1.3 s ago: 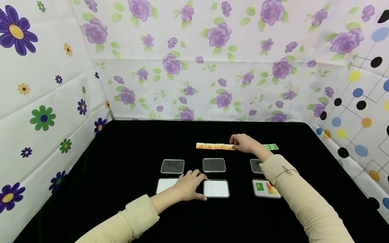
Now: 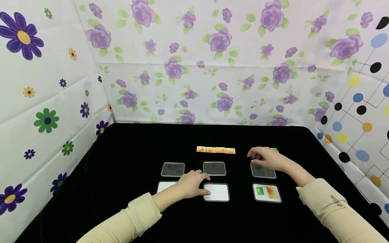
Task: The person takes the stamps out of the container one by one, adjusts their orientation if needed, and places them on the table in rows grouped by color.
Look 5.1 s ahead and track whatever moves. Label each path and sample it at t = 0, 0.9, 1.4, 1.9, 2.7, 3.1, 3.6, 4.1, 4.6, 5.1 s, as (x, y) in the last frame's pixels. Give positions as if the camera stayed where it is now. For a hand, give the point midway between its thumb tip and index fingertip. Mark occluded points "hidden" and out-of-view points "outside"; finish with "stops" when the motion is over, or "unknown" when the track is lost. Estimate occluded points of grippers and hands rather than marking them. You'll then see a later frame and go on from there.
left hand: (208, 185) (230, 183) (243, 183) (250, 184) (260, 187) (259, 188) (257, 188) (256, 186) (256, 184) (259, 184)
right hand: (246, 159) (259, 174) (262, 181) (266, 186) (268, 191) stops

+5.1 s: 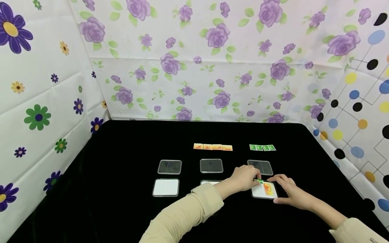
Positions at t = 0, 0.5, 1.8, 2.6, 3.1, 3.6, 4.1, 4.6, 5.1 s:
small green stamp: (260, 182) (257, 177) (252, 161) (250, 152) (249, 148) stops
left hand: (256, 181) (253, 177) (248, 159) (246, 145) (244, 145) (243, 148) (242, 145) (243, 144) (244, 149)

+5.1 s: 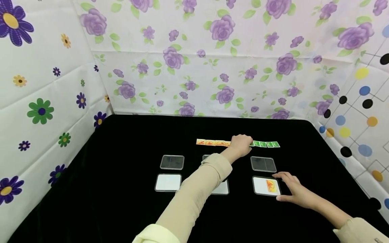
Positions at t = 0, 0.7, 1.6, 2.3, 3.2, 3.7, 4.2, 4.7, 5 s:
left hand: (248, 146) (254, 156) (269, 183) (271, 188) (269, 184) (272, 180) (270, 187) (267, 188) (265, 187)

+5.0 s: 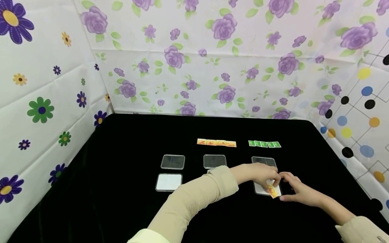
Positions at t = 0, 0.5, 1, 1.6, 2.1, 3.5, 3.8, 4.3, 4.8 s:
orange and yellow stamp: (272, 191) (271, 189) (268, 189) (259, 178) (241, 166) (197, 149) (193, 146) (189, 141) (191, 141)
left hand: (266, 188) (265, 184) (264, 183) (253, 172) (236, 162) (194, 146) (191, 143) (186, 138) (187, 138)

